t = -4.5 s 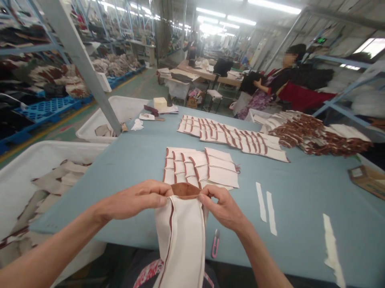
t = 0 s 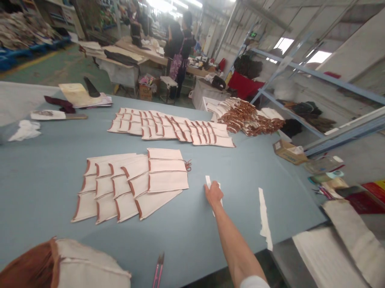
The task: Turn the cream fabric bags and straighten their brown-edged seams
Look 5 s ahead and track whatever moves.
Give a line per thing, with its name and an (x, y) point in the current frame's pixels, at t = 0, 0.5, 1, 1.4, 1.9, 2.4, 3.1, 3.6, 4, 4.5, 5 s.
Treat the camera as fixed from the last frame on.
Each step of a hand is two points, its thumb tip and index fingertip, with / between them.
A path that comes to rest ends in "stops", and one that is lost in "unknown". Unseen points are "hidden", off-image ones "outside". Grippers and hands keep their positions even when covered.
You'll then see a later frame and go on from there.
white fabric strip: (211, 195) (205, 201) outside hidden hidden hidden outside hidden hidden hidden hidden
right hand: (206, 187)/(211, 184) (199, 183)/(202, 182) (104, 262)/(118, 263) outside outside outside outside outside outside outside outside

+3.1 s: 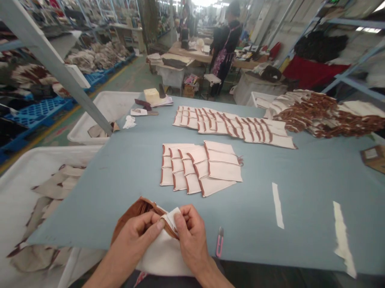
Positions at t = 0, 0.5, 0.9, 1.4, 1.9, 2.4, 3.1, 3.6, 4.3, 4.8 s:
cream fabric bag with brown lining: (159, 250) (161, 248) (164, 253) (163, 249) (165, 239) (159, 207) (158, 212) (181, 272) outside outside
white fabric strip: (173, 218) (177, 229) (178, 228) (184, 233) (189, 227) (175, 214) (173, 225) (184, 245) outside outside
left hand: (167, 219)/(162, 236) (166, 212)/(165, 237) (172, 215)/(165, 240) (169, 214)/(161, 242) (168, 212)/(167, 235) (171, 217)/(169, 234) (164, 226)/(167, 247) (168, 229)/(169, 251) (164, 248)/(176, 270) (153, 271)/outside
right hand: (178, 210)/(175, 220) (179, 225)/(184, 241) (183, 225)/(186, 242) (182, 221)/(181, 237) (181, 212)/(183, 228) (178, 212)/(181, 227) (174, 225)/(179, 235) (179, 216)/(187, 229) (182, 254)/(180, 221) (173, 279)/(195, 274)

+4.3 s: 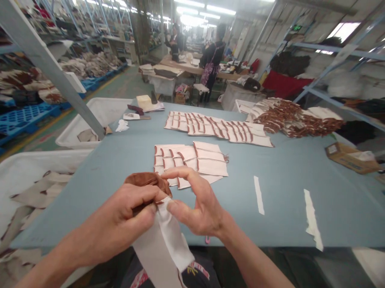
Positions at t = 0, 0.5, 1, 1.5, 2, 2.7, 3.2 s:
cream fabric bag with brown lining: (155, 244) (157, 257) (155, 251) (155, 253) (152, 238) (159, 250) (181, 245)
white fabric strip: (174, 236) (176, 258) (167, 251) (170, 248) (167, 250) (173, 262) (172, 262)
left hand: (155, 204)/(164, 220) (147, 218)/(158, 227) (156, 220)/(170, 225) (152, 219)/(162, 221) (154, 213)/(146, 228) (175, 209)/(157, 237) (169, 211)/(155, 235)
right hand: (168, 202)/(167, 181) (161, 223)/(178, 220) (163, 228)/(169, 224) (171, 226)/(173, 221) (166, 231)/(170, 226) (178, 226)/(183, 230) (173, 217)/(188, 231)

